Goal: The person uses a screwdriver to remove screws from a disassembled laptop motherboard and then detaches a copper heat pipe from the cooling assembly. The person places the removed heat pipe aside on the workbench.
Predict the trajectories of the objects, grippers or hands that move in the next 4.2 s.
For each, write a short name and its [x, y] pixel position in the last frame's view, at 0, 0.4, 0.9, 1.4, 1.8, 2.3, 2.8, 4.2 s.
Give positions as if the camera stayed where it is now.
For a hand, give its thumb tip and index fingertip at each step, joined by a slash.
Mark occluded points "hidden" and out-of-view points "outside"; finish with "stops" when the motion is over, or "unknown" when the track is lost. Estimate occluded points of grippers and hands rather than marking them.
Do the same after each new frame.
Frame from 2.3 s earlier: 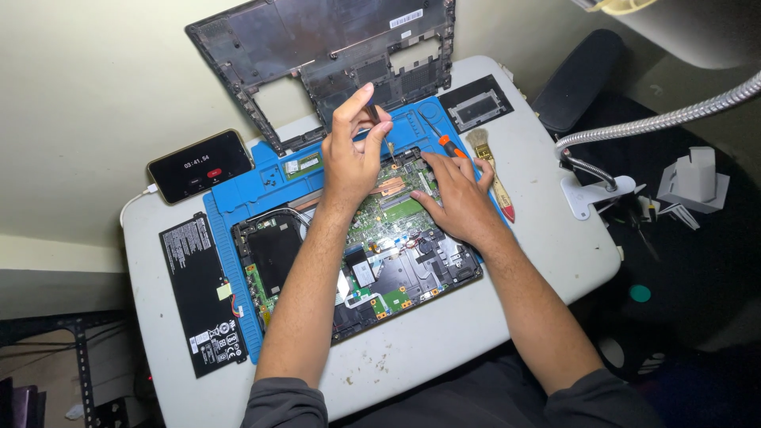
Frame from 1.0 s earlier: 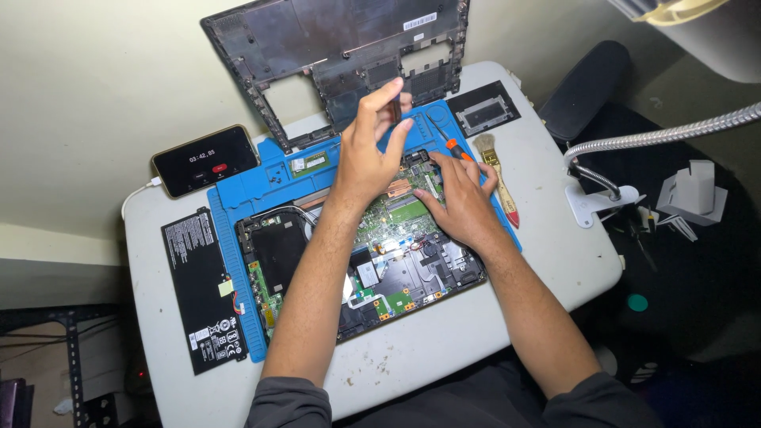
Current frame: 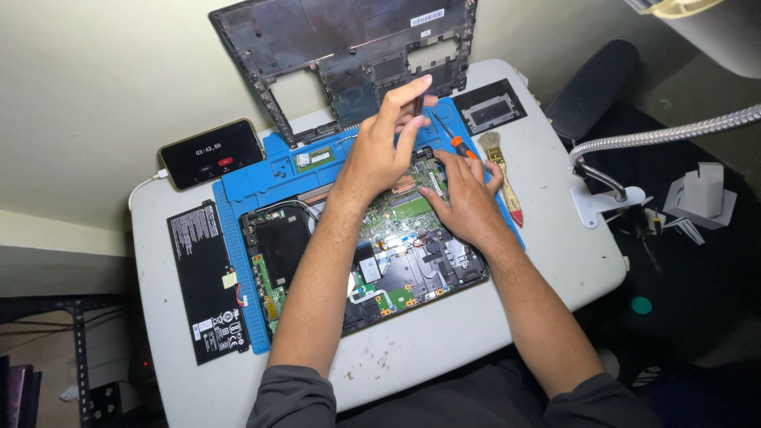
black precision screwdriver with blue cap: [417, 112] [412, 115] [411, 114] [414, 121] [417, 125] [408, 119] [363, 111] [265, 191]
left hand: [420, 121]/[425, 80] [427, 121]/[416, 77] [422, 119]/[416, 78] [430, 119]/[426, 85] [442, 127]/[431, 85] [427, 119]/[414, 84] [373, 94]/[321, 67] [261, 177]/[215, 154]
right hand: [421, 190]/[435, 156] [444, 178]/[437, 158] [438, 179]/[436, 158] [435, 181]/[437, 156] [434, 182]/[438, 156] [436, 179]/[439, 154] [444, 172]/[443, 174] [377, 214]/[374, 205]

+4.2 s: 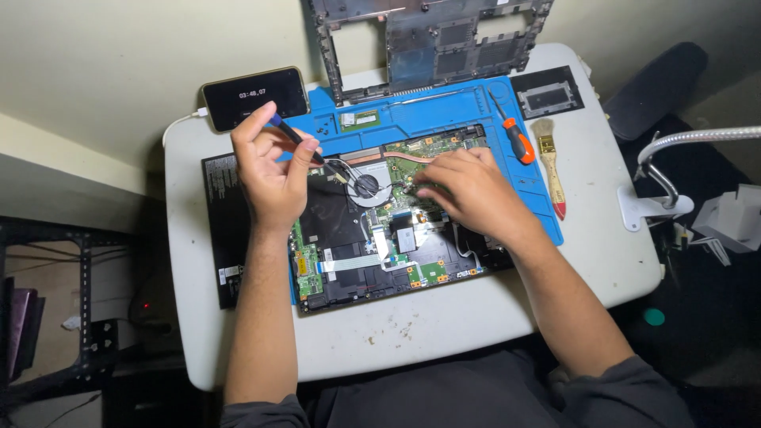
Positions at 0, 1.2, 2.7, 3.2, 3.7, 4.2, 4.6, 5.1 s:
black precision screwdriver with blue cap: [313, 152] [307, 152] [342, 136] [336, 137] [340, 137] [342, 141] [343, 139] [336, 141]
left hand: [311, 138]/[269, 105] [305, 143]/[273, 116] [359, 140]/[345, 100] [352, 135]/[328, 98] [366, 137]/[335, 97] [368, 140]/[339, 103] [356, 140]/[339, 104] [339, 143]/[327, 105]

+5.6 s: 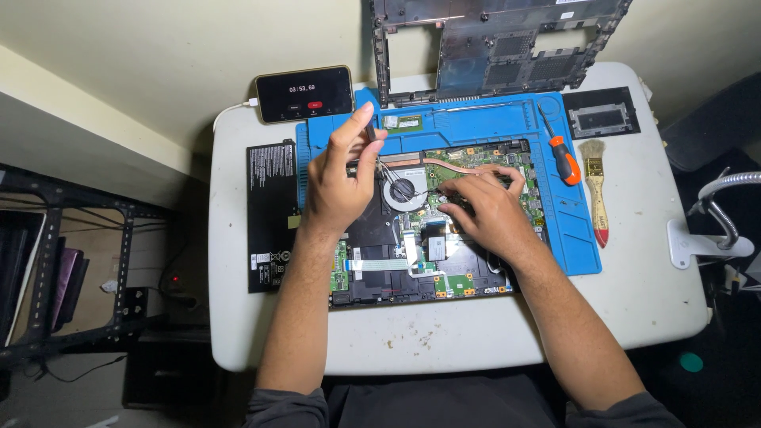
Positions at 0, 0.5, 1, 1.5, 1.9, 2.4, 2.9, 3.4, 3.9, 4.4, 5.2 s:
black precision screwdriver with blue cap: [373, 143] [333, 143] [347, 143] [366, 149] [371, 149] [370, 145] [373, 146] [371, 145] [326, 136] [366, 146] [381, 152]
left hand: [377, 143]/[367, 108] [333, 128]/[272, 107] [354, 134]/[318, 105] [371, 146]/[348, 115] [374, 150]/[366, 115] [369, 148]/[365, 109] [374, 150]/[374, 113] [373, 148]/[369, 112] [317, 121]/[254, 99] [361, 131]/[310, 108] [385, 147]/[349, 110]
right hand: [442, 207]/[442, 188] [441, 203]/[441, 187] [441, 204]/[441, 188] [440, 204]/[440, 187] [441, 205]/[441, 187] [441, 206]/[440, 186] [440, 205]/[440, 187] [441, 205]/[440, 187] [440, 201]/[440, 186] [451, 191]/[452, 189] [448, 191]/[447, 183]

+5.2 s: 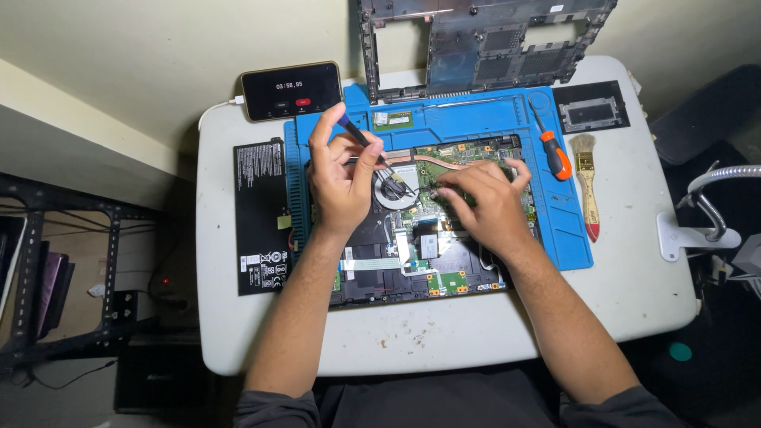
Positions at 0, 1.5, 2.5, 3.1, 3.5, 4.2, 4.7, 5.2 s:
black precision screwdriver with blue cap: [372, 151] [417, 173] [424, 166] [418, 172] [413, 169] [420, 167] [422, 176] [380, 156]
left hand: [375, 146]/[338, 108] [436, 175]/[425, 146] [432, 179]/[424, 143] [442, 188]/[422, 146] [435, 181]/[416, 144] [426, 178]/[430, 142] [441, 189]/[435, 151] [390, 153]/[339, 112]

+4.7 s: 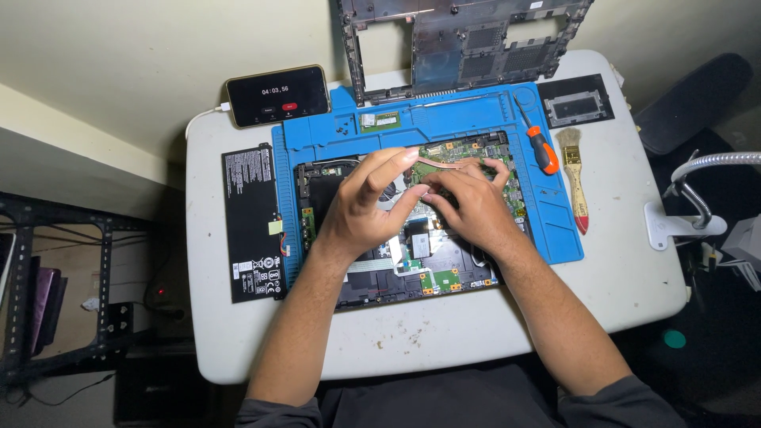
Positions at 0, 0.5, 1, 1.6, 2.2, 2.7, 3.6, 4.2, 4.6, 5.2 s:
black precision screwdriver with blue cap: [408, 177] [366, 159] [347, 148] [381, 158] [379, 157] [329, 137] [436, 120] [450, 120] [451, 120] [452, 114]
left hand: [428, 189]/[419, 152] [376, 156]/[322, 117] [355, 140]/[291, 112] [393, 153]/[337, 117] [390, 153]/[333, 121] [333, 133]/[260, 113] [439, 120]/[427, 75] [450, 122]/[456, 85] [465, 126]/[459, 86] [477, 121]/[462, 71]
right hand: [426, 197]/[424, 181] [428, 190]/[425, 180] [433, 183]/[431, 180] [423, 197]/[423, 186] [421, 198]/[421, 193] [525, 143]/[507, 126] [476, 177]/[449, 164] [472, 178]/[449, 166] [468, 177]/[449, 165] [499, 156]/[485, 145]

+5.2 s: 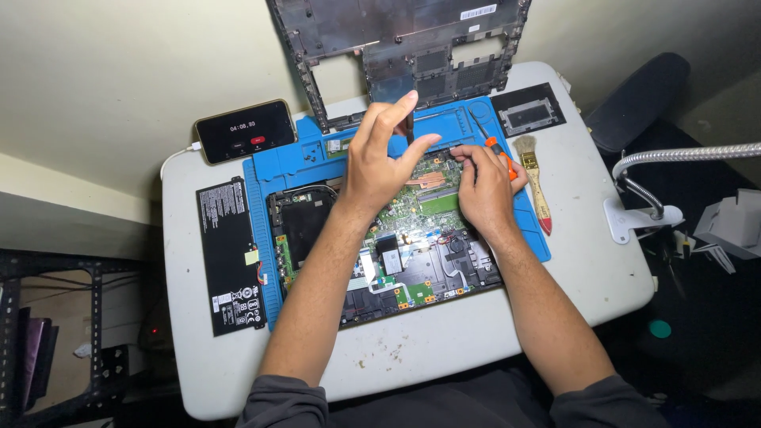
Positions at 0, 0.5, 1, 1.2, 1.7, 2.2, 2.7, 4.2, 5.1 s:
black precision screwdriver with blue cap: [410, 131] [417, 130] [417, 131] [415, 132] [422, 135] [438, 124] [450, 131] [465, 138] [463, 140]
left hand: [435, 135]/[413, 92] [439, 133]/[425, 90] [428, 136]/[425, 100] [430, 137]/[423, 101] [437, 143]/[433, 108] [454, 128]/[437, 86] [466, 136]/[457, 97] [477, 140]/[480, 112] [478, 142]/[484, 112]
right hand: [468, 165]/[453, 156] [468, 165]/[453, 157] [463, 167]/[450, 159] [462, 167]/[449, 159] [466, 168]/[449, 159] [469, 166]/[447, 164] [468, 169]/[449, 170] [443, 178]/[455, 169] [456, 174]/[465, 153]

